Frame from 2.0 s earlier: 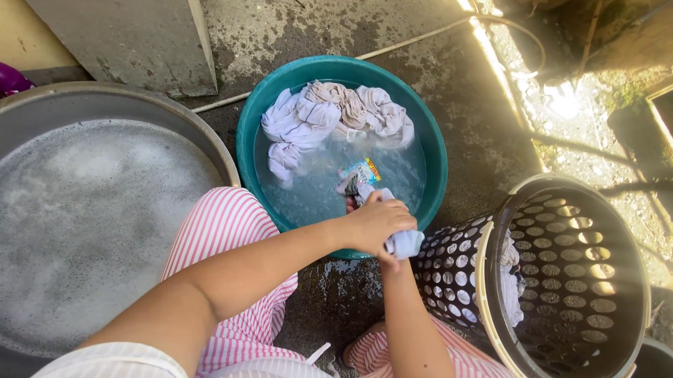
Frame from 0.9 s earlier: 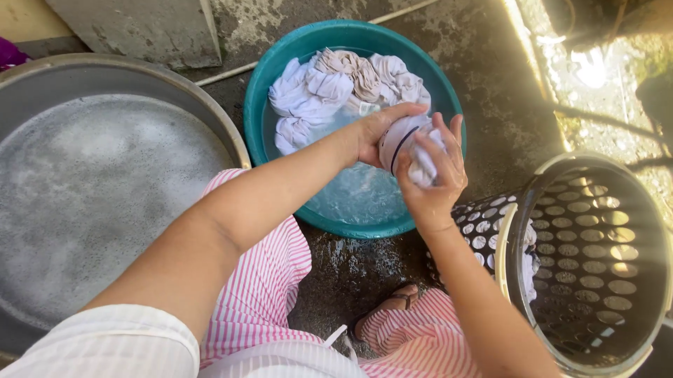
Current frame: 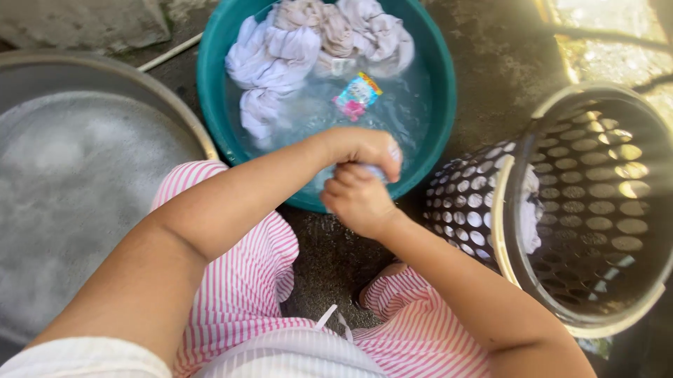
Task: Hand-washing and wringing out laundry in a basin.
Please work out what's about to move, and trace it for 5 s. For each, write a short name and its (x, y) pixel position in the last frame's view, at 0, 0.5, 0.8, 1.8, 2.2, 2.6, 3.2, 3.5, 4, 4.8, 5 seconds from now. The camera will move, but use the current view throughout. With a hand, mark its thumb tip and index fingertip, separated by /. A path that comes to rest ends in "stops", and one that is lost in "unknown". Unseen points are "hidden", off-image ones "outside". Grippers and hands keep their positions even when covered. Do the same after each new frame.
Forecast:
white garment with navy trim: (372, 170) (505, 90) (542, 204) stops
large off-white garment: (379, 34) (379, 34) (379, 34) (379, 34) (379, 34) outside (376, 54) (406, 70) (499, 209) (400, 179) (395, 175)
beige garment: (319, 23) (319, 23) (319, 23) (334, 28) (352, 92) (304, 143) stops
left hand: (394, 181)/(391, 178) (576, 114)/(564, 78) (514, 146)/(529, 102) (338, 88)/(344, 64) (310, 159)/(320, 154) (373, 65)/(379, 27) (348, 143)/(346, 142) (370, 110)/(362, 109) (474, 77)/(463, 50) (345, 178)/(338, 169) (333, 189)/(333, 187)
right hand: (334, 204)/(331, 197) (477, 180)/(472, 172) (453, 185)/(460, 178) (354, 186)/(360, 192) (353, 186)/(358, 192) (351, 184)/(356, 190) (349, 178)/(355, 183) (353, 173)/(359, 172) (410, 141)/(411, 136) (368, 188)/(382, 168) (369, 191)/(387, 167)

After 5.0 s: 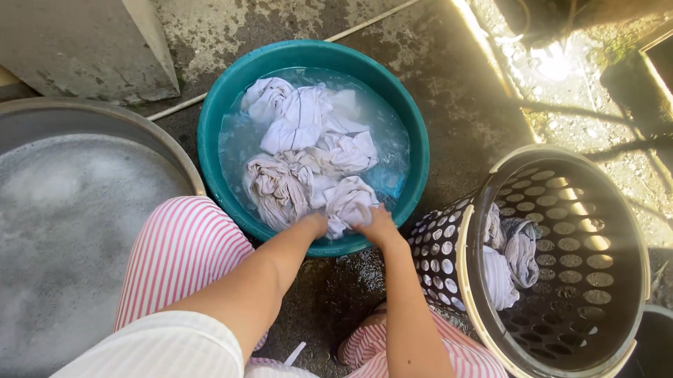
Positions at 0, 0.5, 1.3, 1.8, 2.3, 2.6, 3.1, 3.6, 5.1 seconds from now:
large off-white garment: (349, 204) (406, 147) (397, 181) (383, 154) (375, 175) (384, 215) (386, 180) (389, 180) (339, 197)
left hand: (322, 228)/(321, 226) (510, 87)/(530, 96) (332, 221)/(325, 151) (333, 124)/(354, 123) (380, 155)/(396, 156) (397, 215)/(408, 206) (375, 168)/(386, 144) (403, 189)/(400, 149) (402, 164)/(405, 170)
right hand: (352, 229)/(371, 206) (348, 202)/(396, 175) (445, 166)/(423, 145) (441, 158)/(416, 135) (394, 175)/(354, 172) (384, 194)/(402, 184) (405, 167)/(384, 149) (368, 172)/(365, 144) (332, 241)/(322, 218)

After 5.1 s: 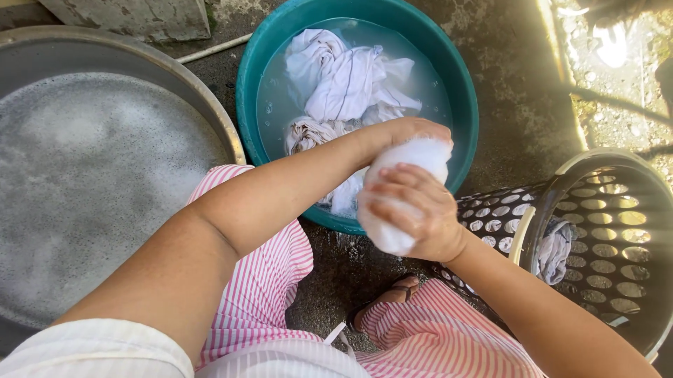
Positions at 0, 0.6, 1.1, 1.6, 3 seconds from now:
large off-white garment: (405, 184) (389, 185) (384, 169) (424, 126) (393, 184)
left hand: (443, 145)/(445, 151) (428, 167)/(419, 164) (424, 148)/(403, 143) (445, 99)/(441, 74) (429, 168)/(436, 152)
right hand: (377, 225)/(373, 201) (339, 215)/(333, 206) (353, 212)/(343, 202) (458, 130)/(434, 116) (344, 211)/(349, 206)

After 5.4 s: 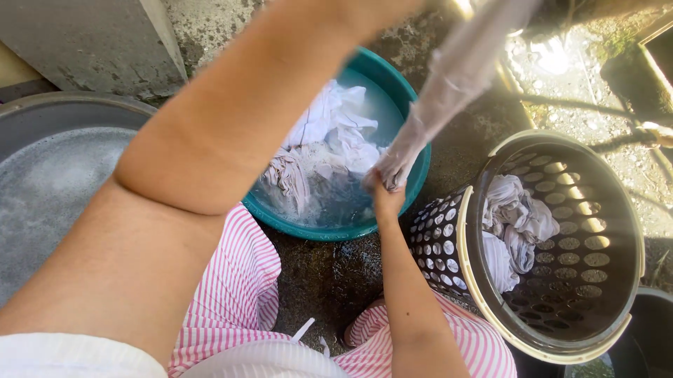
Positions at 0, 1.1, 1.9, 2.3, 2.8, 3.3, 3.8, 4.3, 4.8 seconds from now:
small white garment: (447, 89) (343, 124) (367, 135) (373, 156) (369, 182) (378, 185) (511, 170) (521, 225) (521, 225)
beige garment: (289, 176) (289, 176) (289, 176) (289, 176) (289, 176) (289, 176) (289, 176) (298, 184) (317, 179)
right hand: (374, 171)/(396, 164) (361, 156)/(357, 150) (379, 126)/(372, 119) (347, 150)/(348, 129) (319, 224)/(310, 207) (336, 229)/(334, 220) (465, 188)/(471, 189) (346, 247)/(348, 240) (333, 215)/(376, 177)

